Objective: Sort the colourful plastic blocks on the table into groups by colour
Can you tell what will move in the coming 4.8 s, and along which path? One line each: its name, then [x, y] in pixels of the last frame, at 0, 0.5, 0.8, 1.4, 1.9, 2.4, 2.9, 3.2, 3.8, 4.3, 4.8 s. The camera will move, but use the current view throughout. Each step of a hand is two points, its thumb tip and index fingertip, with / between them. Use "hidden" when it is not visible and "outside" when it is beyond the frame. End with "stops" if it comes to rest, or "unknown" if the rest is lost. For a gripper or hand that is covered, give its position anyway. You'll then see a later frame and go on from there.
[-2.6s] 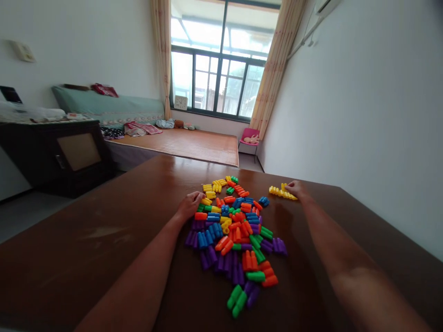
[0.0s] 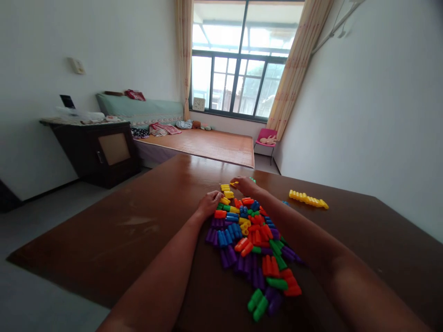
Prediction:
yellow plastic block: [226, 187] [241, 179] [315, 186] [325, 202] stops
yellow plastic block: [228, 195] [228, 195] [228, 195] [228, 195] [231, 195] [268, 185] [299, 208] [294, 202] stops
yellow plastic block: [225, 200] [225, 200] [225, 200] [225, 200] [225, 200] [225, 200] [225, 200] [225, 200] [225, 200] [274, 190] [307, 209]
right hand: [234, 185]/[231, 184] [239, 184]/[238, 180] [310, 186]/[310, 186] [326, 194]/[327, 198] [235, 194]/[230, 191] [267, 183]/[272, 188] [304, 208]/[303, 207] [298, 206]/[296, 201] [232, 200]/[229, 196] [275, 190]/[272, 185] [308, 209]/[309, 207]

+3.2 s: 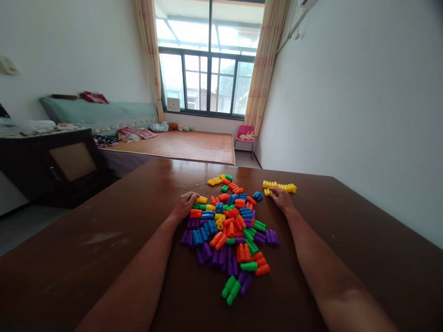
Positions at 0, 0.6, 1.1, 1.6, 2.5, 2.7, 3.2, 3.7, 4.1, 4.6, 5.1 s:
yellow plastic block: [201, 199] [201, 199] [246, 184] [278, 197] [272, 193] stops
yellow plastic block: [217, 180] [217, 180] [217, 180] [217, 180] [217, 180] [217, 180] [213, 182] [281, 198] [278, 196] stops
right hand: [271, 195]/[268, 191] [207, 200]/[204, 196] [247, 184]/[245, 180] [279, 196]/[280, 194] [252, 181]/[252, 178] [224, 183]/[221, 176] [215, 188]/[209, 180] [289, 201]/[279, 194] [283, 200]/[282, 198] [239, 183]/[236, 179] [216, 182]/[216, 178]

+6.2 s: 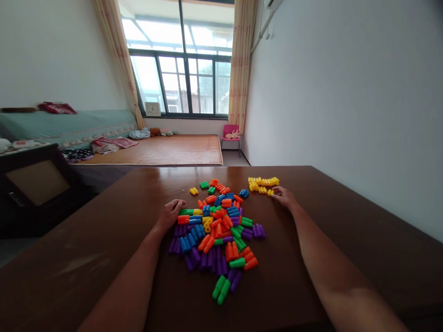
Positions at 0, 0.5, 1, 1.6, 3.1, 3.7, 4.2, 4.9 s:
yellow plastic block: [207, 226] [207, 226] [209, 223] [279, 190] [269, 194] hidden hidden hidden
yellow plastic block: [208, 219] [208, 219] [208, 219] [208, 219] [211, 203] [262, 185] [274, 189] [272, 190]
right hand: [272, 194]/[272, 191] [262, 193]/[259, 191] [208, 231]/[204, 223] [276, 188]/[283, 189] [213, 205]/[209, 200] [262, 187]/[259, 183] [275, 188]/[277, 185] [272, 190]/[275, 189]

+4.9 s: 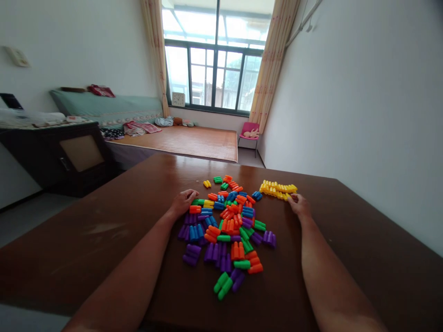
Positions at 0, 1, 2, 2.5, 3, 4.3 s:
yellow plastic block: [209, 204] [212, 202] [276, 182] [291, 188] [291, 187] [285, 199]
right hand: [288, 197]/[291, 197] [215, 204]/[210, 195] [276, 183]/[278, 182] [284, 188]/[288, 192] [287, 186]/[287, 192] [205, 187]/[202, 185]

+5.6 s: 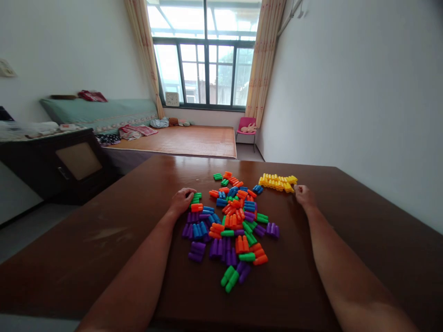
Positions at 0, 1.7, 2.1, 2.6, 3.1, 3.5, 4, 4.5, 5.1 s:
pile of mixed colourful blocks: [230, 224] [205, 198] stops
left hand: [193, 193]/[196, 193] [220, 228]/[225, 220] [231, 214]/[236, 207] [268, 192]/[262, 174] [272, 190]/[260, 171] [279, 189]/[261, 172] [281, 189]/[262, 173] [280, 184]/[262, 171] [283, 188]/[269, 171]
right hand: [294, 186]/[295, 188] [244, 185]/[246, 182] [286, 179]/[286, 175] [285, 188]/[287, 183] [286, 190]/[290, 185] [286, 191]/[291, 184] [283, 188]/[291, 174] [281, 184]/[286, 172] [298, 182]/[304, 177]

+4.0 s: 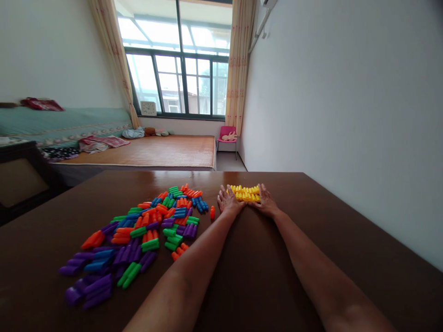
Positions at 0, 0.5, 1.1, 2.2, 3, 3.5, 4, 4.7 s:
pile of mixed colourful blocks: [135, 236] [135, 236] [135, 236] [115, 252] [120, 258] stops
orange plastic block: hidden hidden hidden hidden hidden [151, 233] [238, 204] [238, 206]
left hand: [246, 203]/[227, 186] [245, 198]/[228, 184] [243, 205]/[230, 185] [138, 225]/[141, 216] [139, 228]/[145, 209] [153, 243]/[159, 220] [140, 225]/[149, 211] [108, 219]/[119, 212]
right hand: [250, 202]/[258, 185] [248, 197]/[254, 184] [263, 194]/[270, 188] unknown

